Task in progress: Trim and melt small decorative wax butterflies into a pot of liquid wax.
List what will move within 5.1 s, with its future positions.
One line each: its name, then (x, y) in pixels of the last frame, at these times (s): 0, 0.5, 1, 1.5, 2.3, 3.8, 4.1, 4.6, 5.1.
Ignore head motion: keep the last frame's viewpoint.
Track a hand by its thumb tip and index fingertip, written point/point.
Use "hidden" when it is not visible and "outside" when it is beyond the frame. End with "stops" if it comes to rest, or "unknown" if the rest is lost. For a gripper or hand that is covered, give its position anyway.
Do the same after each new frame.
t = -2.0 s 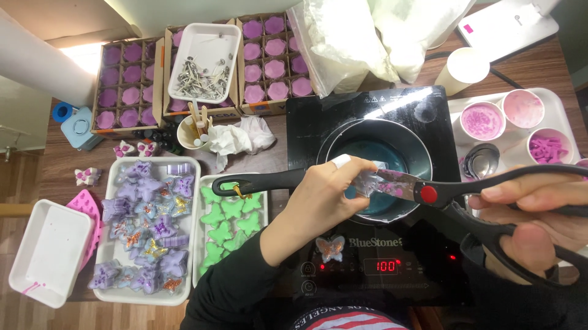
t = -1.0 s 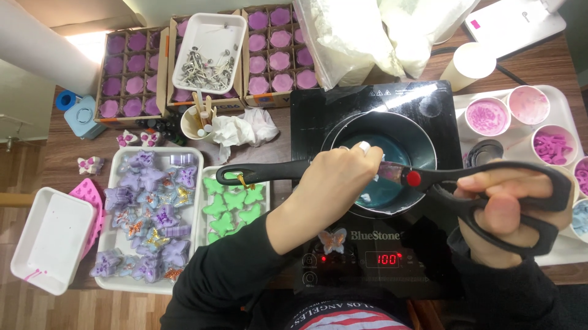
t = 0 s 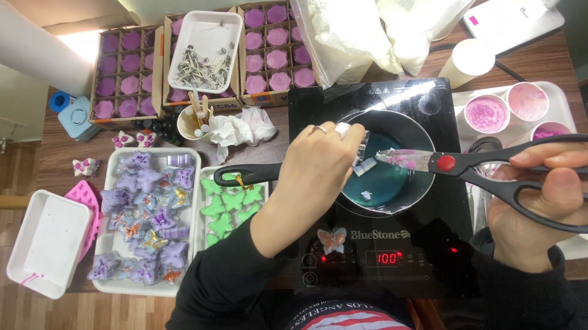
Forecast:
black scissors with red pivot: (446, 163) (466, 168) (447, 170) (442, 172) (431, 177) (421, 185) (427, 176) (434, 162) (442, 156)
pale blue-grey wax butterfly: (361, 152) (356, 157) (358, 161) (357, 163) (361, 163) (364, 161) (369, 161) (368, 159) (367, 157)
left hand: (347, 154)/(351, 143) (370, 182)/(356, 132) (381, 183)/(361, 138) (377, 182)/(362, 142) (377, 175)/(369, 140) (379, 175)/(367, 139) (362, 163)/(373, 136) (357, 150)/(371, 129) (355, 143)/(377, 121)
right hand: (562, 179)/(540, 174) outside/(556, 179) outside/(559, 168) (572, 198)/(553, 171) (534, 198)/(541, 175) (510, 208)/(507, 206) (530, 192)/(515, 193) (540, 170)/(528, 167) (551, 161)/(527, 170)

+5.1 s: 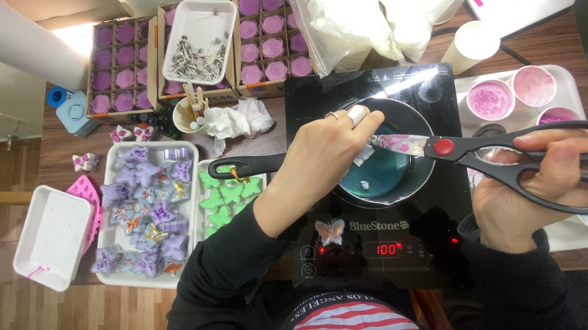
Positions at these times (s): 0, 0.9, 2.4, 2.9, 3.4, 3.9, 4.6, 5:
black scissors with red pivot: (444, 147) (460, 143) (438, 152) (434, 146) (430, 148) (434, 147) (421, 159) (427, 157)
pale blue-grey wax butterfly: (366, 150) (367, 146) (378, 150) (372, 140) (369, 150) stops
left hand: (353, 136)/(375, 112) (352, 136)/(378, 114) (363, 131)/(369, 129) (363, 145)/(366, 122) (358, 132)/(369, 126) (360, 131)/(369, 128) (360, 131)/(372, 117) (358, 124)/(364, 123)
right hand: (560, 151)/(534, 160) (578, 148)/(537, 162) (542, 153)/(529, 162) (542, 164)/(529, 167) (530, 155)/(518, 168) (533, 156)/(526, 163) (509, 184)/(510, 186) (512, 188)/(513, 184)

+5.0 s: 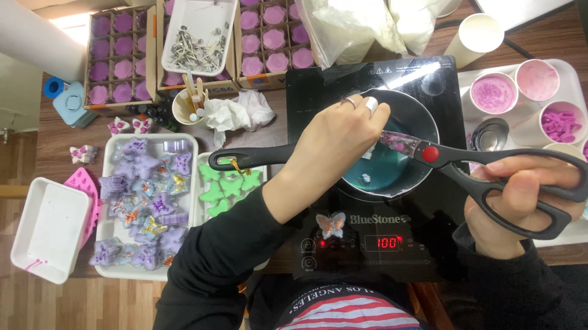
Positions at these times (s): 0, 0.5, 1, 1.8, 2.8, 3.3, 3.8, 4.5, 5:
black scissors with red pivot: (430, 154) (441, 159) (469, 170) (430, 150) (439, 159) (434, 158) (442, 154) (434, 157) (432, 159)
pale blue-grey wax butterfly: (372, 147) (359, 138) (372, 140) (364, 141) (368, 146) (370, 151) stops
left hand: (361, 120)/(367, 119) (352, 148)/(362, 112) (357, 148)/(368, 123) (373, 161)/(371, 116) (362, 167)/(374, 119) (350, 154)/(377, 127) (366, 156)/(380, 129) (356, 143)/(378, 120) (358, 142)/(377, 120)
right hand: (516, 186)/(516, 182) (538, 188)/(529, 172) outside/(542, 191) (535, 187)/(528, 178) (552, 205)/(535, 188) (495, 163)/(525, 185) (557, 182)/(531, 184) (487, 161)/(519, 183) (485, 162)/(520, 185)

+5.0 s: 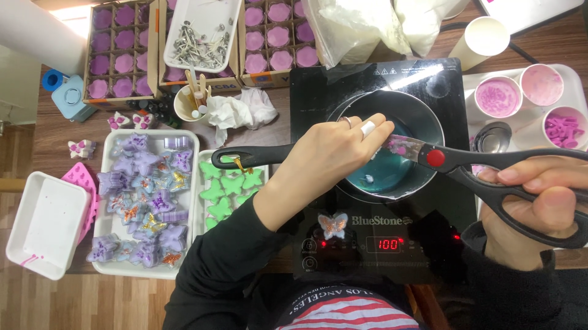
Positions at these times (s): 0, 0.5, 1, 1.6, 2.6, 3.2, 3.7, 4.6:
black scissors with red pivot: (435, 159) (439, 160) (430, 156) (438, 157) (441, 176) (433, 190) (448, 183) (430, 175)
pale blue-grey wax butterfly: (378, 149) (380, 148) (379, 149) (381, 150) (376, 143) (381, 157) (380, 138) (385, 134)
left hand: (363, 140)/(382, 118) (362, 141)/(385, 117) (363, 136)/(373, 127) (365, 132)/(370, 127) (387, 170)/(393, 113) (379, 175)/(401, 132) (379, 156)/(392, 113) (359, 138)/(395, 119)
right hand: (489, 163)/(524, 186) (498, 167)/(525, 189) (511, 161)/(521, 177) (529, 173)/(524, 183) (525, 201)/(559, 192) (540, 231)/(514, 223) (539, 238)/(536, 230) (516, 220)/(506, 206)

